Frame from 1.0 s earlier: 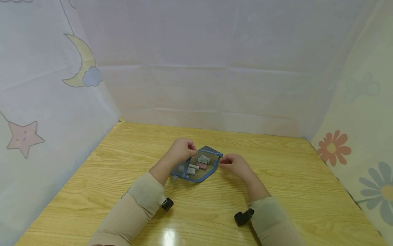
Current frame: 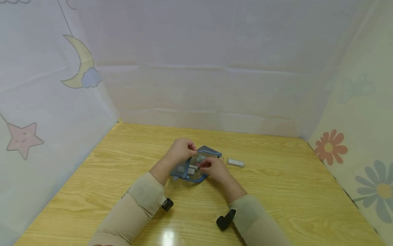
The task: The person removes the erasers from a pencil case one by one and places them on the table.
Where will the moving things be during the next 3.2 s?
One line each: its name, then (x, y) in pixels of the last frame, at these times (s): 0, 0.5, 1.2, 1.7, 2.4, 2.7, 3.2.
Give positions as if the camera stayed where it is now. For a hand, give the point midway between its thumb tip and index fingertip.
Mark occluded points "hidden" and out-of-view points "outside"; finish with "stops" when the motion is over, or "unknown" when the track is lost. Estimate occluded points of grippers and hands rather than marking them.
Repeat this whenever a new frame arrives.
small white eraser: (193, 167) (193, 167) (195, 167) (199, 167) (214, 165) (219, 164) (227, 164)
right hand: (204, 169) (202, 168) (202, 169) (206, 167) (222, 165) (227, 165) (236, 164)

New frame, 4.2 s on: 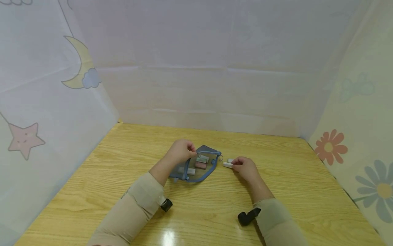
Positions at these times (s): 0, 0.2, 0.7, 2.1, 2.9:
right hand: (237, 166) (236, 166) (237, 165) (211, 164) (200, 169)

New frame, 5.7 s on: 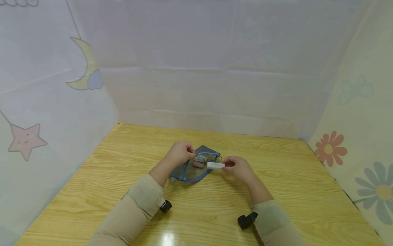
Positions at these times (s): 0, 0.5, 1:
long white eraser: (216, 165) (226, 162) (235, 160)
right hand: (226, 167) (237, 165) (245, 162)

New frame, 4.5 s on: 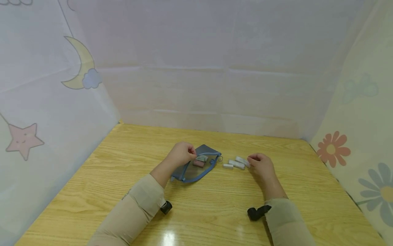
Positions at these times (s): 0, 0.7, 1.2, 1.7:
right hand: (254, 158) (235, 159) (223, 162) (216, 163)

